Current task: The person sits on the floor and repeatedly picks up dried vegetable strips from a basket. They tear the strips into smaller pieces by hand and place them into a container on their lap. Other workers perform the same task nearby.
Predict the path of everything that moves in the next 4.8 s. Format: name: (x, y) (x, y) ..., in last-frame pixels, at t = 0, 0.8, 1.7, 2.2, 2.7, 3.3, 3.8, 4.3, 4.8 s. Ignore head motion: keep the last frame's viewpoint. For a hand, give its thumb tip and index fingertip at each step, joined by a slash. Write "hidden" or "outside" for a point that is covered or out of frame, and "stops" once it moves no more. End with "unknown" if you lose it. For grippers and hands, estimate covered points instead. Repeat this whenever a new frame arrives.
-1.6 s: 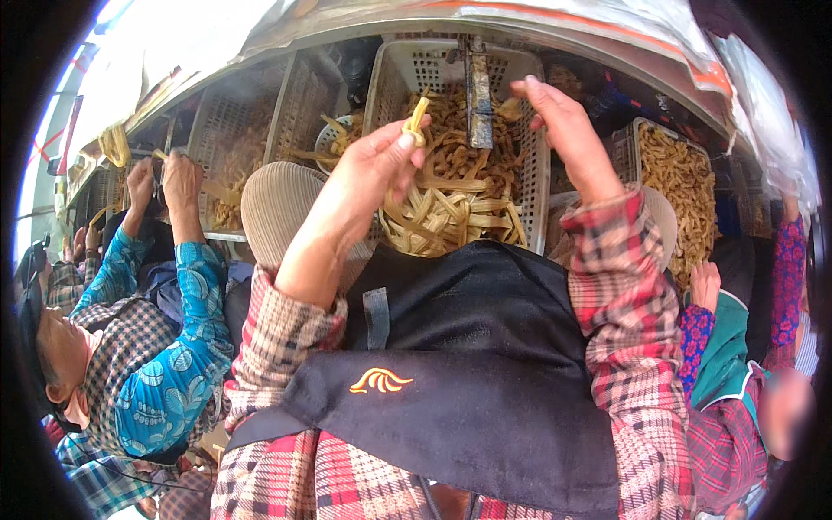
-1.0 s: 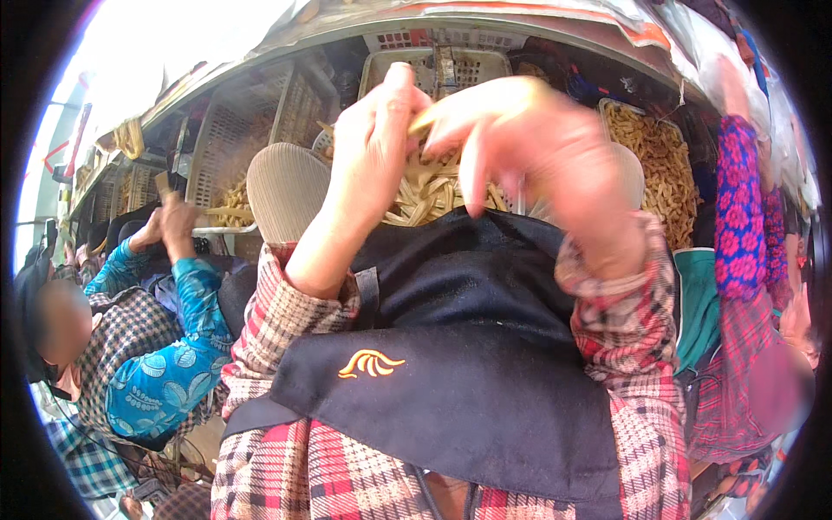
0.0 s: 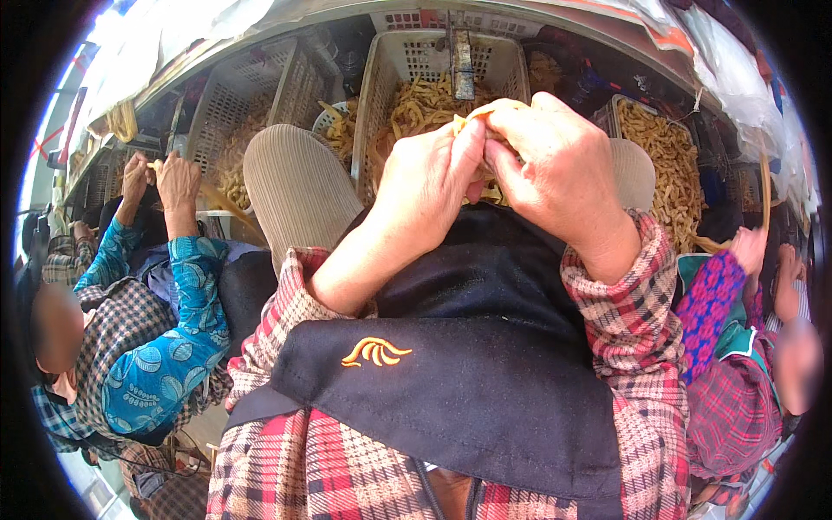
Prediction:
long yellow dried strip: (473, 120) (492, 146) (442, 55) (477, 104) (504, 141) (530, 107) (461, 139) (447, 81) (395, 109)
left hand: (491, 134)/(480, 154) (466, 131)/(491, 171) (427, 58)/(427, 77) (463, 97)/(465, 92) (493, 123)/(505, 154) (509, 144)/(490, 117) (394, 132)/(405, 169) (427, 80)/(429, 96) (400, 85)/(411, 80)
right hand: (489, 138)/(487, 122) (523, 134)/(525, 128) (495, 18)/(486, 45) (482, 77)/(478, 82) (545, 165)/(485, 124) (535, 135)/(518, 88) (563, 101)/(546, 101) (495, 33)/(477, 50) (475, 53)/(459, 67)

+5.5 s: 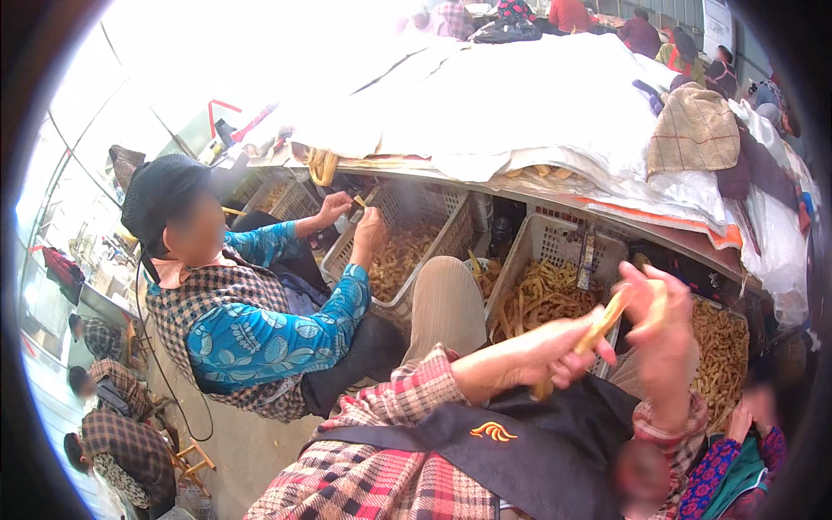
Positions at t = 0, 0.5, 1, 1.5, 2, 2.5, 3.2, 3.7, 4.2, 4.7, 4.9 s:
long yellow dried strip: (603, 325) (633, 326) (589, 326) (593, 336) (602, 312) (599, 330) (620, 319) (623, 317) (609, 327) (600, 312) (599, 313)
left hand: (599, 323)/(593, 345) (608, 307)/(604, 306) (586, 277)/(587, 273) (597, 314)/(604, 325) (576, 297)/(590, 303) (561, 302)/(557, 336) (601, 318)/(612, 303) (601, 320)/(605, 308) (598, 322)/(606, 308) (591, 311)/(592, 314) (590, 314)/(594, 315)
right hand: (627, 334)/(611, 311) (630, 331)/(618, 286) (596, 375)/(607, 378) (653, 350)/(621, 340) (614, 334)/(614, 303) (674, 304)/(665, 311) (627, 324)/(621, 321) (660, 304)/(647, 300) (640, 302)/(624, 304) (601, 319)/(614, 311) (605, 318)/(610, 310)

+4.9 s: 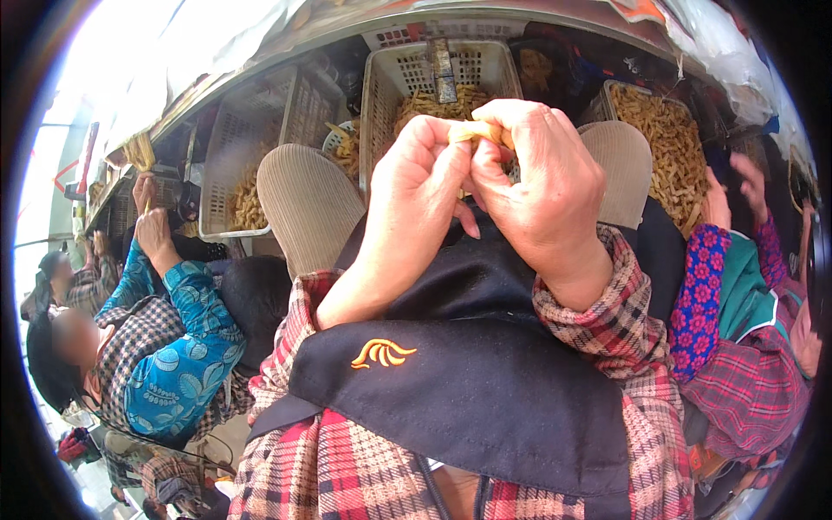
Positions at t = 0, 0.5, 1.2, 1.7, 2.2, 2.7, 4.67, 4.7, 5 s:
long yellow dried strip: (478, 133) (484, 130) (473, 194) (467, 218) (467, 219) (401, 173) (422, 180) (429, 178) (436, 202)
left hand: (464, 140)/(472, 137) (465, 139)/(456, 115) (459, 204)/(423, 173) (470, 228)/(435, 199) (423, 205)/(423, 198) (366, 175)/(382, 159) (428, 196)/(433, 136) (426, 195)/(433, 143) (421, 201)/(418, 199)
right hand: (491, 137)/(493, 125) (492, 142)/(500, 112) (499, 199)/(485, 130) (498, 209)/(474, 148) (461, 287)/(481, 149) (420, 188)/(401, 153) (461, 182)/(469, 169) (462, 184)/(470, 169) (473, 193)/(482, 179)

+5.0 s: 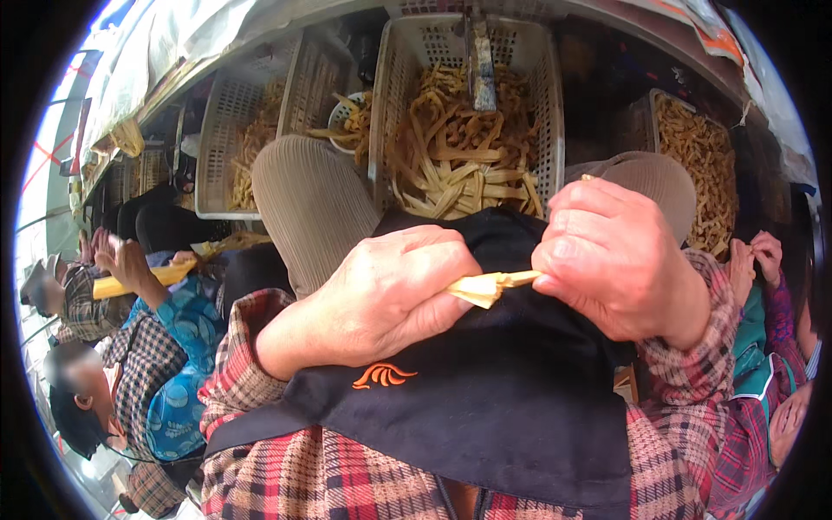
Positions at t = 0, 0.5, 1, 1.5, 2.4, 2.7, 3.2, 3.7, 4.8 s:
long yellow dried strip: (487, 286) (459, 46) (436, 57) (438, 83) hidden hidden hidden hidden hidden
long yellow dried strip: hidden hidden hidden hidden (483, 262) (594, 273) (540, 205) (470, 246) (430, 253)
left hand: (468, 287)/(462, 277) (445, 44)/(436, 64) (419, 37)/(438, 51) (429, 63)/(407, 59) (375, 77)/(485, 106) (554, 287)/(531, 302) (468, 210)/(496, 211) (431, 240)/(422, 213) (437, 267)/(406, 235)
right hand: (533, 274)/(548, 259) (494, 53)/(503, 53) outside/(497, 15) (530, 86)/(530, 86) (530, 315)/(522, 290) (671, 255)/(607, 196) (590, 210)/(600, 216) (491, 202)/(469, 209) (490, 271)/(514, 261)

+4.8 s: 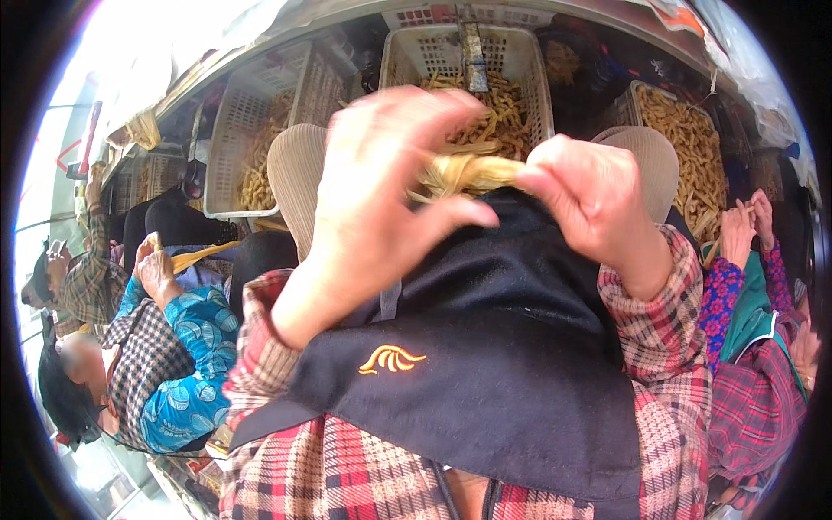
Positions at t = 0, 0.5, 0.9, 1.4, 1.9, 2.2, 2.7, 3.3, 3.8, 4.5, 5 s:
long yellow dried strip: (465, 173) (505, 312) (508, 222) (471, 184) (486, 109) (532, 131) (470, 51) (361, 54) (360, 73) (358, 101) (409, 79)
short knotted yellow piece: hidden hidden hidden hidden hidden hidden hidden hidden hidden (510, 44) (419, 12)
left hand: (472, 184)/(448, 153) (505, 175)/(545, 213) (529, 241)/(509, 236) (475, 173)/(486, 154) (479, 130)/(516, 150) (537, 166)/(535, 198) (454, 48)/(450, 65) (368, 54)/(383, 59) (400, 70)/(412, 89) (351, 35)/(379, 50) (423, 19)/(429, 21)
right hand: (514, 188)/(532, 184) (539, 287)/(530, 285) (516, 210)/(516, 212) (508, 179)/(488, 180) (521, 128)/(517, 75) (519, 81)/(499, 30) (497, 29)/(492, 22) (464, 82)/(458, 74) (447, 106)/(447, 102) (540, 55)/(534, 60) (466, 20)/(466, 17)

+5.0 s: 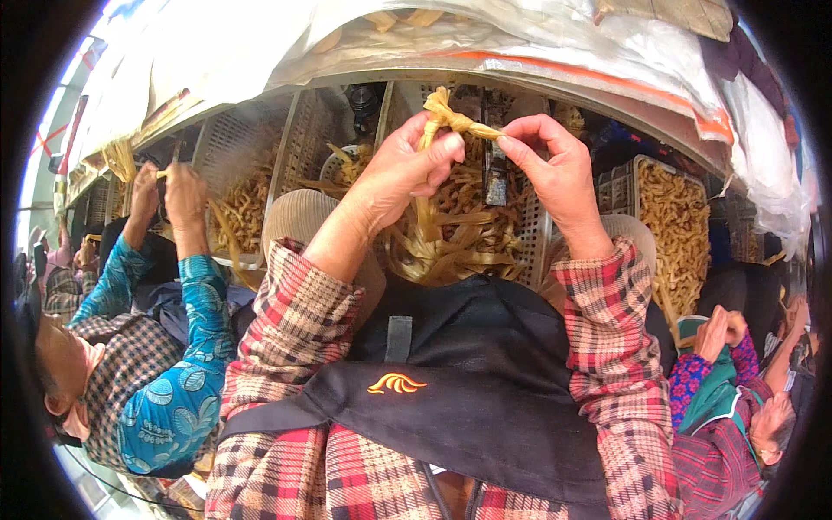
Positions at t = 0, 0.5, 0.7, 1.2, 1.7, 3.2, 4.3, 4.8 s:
long yellow dried strip: (425, 208) (438, 208) (427, 213) (484, 258) (515, 483) (535, 282) (438, 155) (538, 302)
short knotted yellow piece: (455, 118) (458, 123) (440, 163) hidden hidden hidden hidden hidden
left hand: (457, 136)/(463, 130) (479, 132)/(478, 135) (460, 172)/(449, 168) (500, 258)/(508, 271) (678, 433)/(622, 321) (507, 274)/(510, 309) (437, 152)/(454, 170) (542, 291)/(526, 293)
right hand: (505, 143)/(507, 136) (512, 138)/(513, 135) (550, 139)/(548, 137) (531, 207)/(508, 203) outside/(465, 494) (599, 239)/(579, 246) (569, 114)/(554, 118) (609, 247)/(612, 253)

